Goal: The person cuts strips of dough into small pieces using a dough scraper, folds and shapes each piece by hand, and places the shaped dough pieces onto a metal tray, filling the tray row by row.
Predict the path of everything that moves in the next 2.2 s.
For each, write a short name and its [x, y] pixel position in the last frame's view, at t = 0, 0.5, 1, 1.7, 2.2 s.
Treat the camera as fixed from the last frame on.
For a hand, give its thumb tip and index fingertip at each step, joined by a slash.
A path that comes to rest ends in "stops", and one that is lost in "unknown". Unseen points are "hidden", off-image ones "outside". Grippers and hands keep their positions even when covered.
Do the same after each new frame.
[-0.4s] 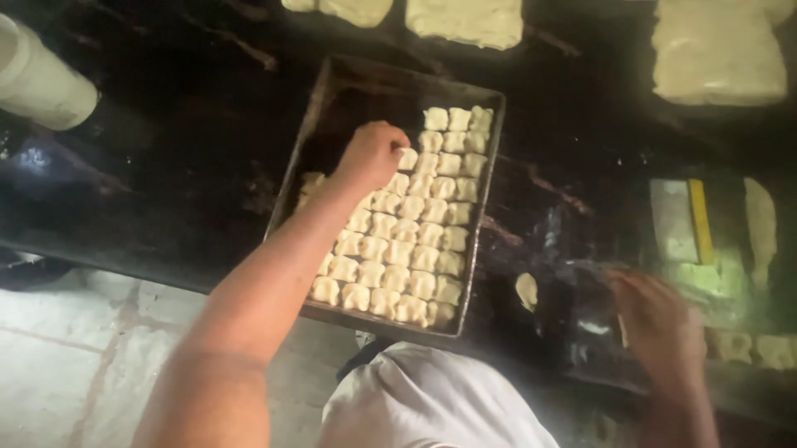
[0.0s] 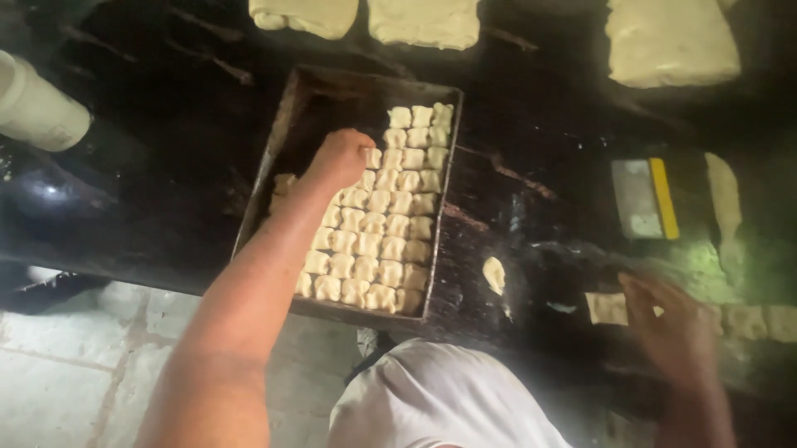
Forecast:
shaped dough piece: [372, 158] [380, 163] [389, 168] stops
square-cut dough piece: [606, 307] [606, 307] [495, 280] [496, 269] [523, 285]
small oval dough scrap: [494, 275] [494, 275] [508, 303] [529, 346] hidden
left hand: [364, 145]/[372, 144] [376, 135]/[367, 99] [488, 290]/[491, 278] [496, 278]/[500, 263] [538, 303]/[544, 300]
right hand: [630, 286]/[628, 274] [622, 297]/[632, 281] [526, 280]/[523, 258] [546, 351]/[536, 336] [548, 297]/[556, 287]

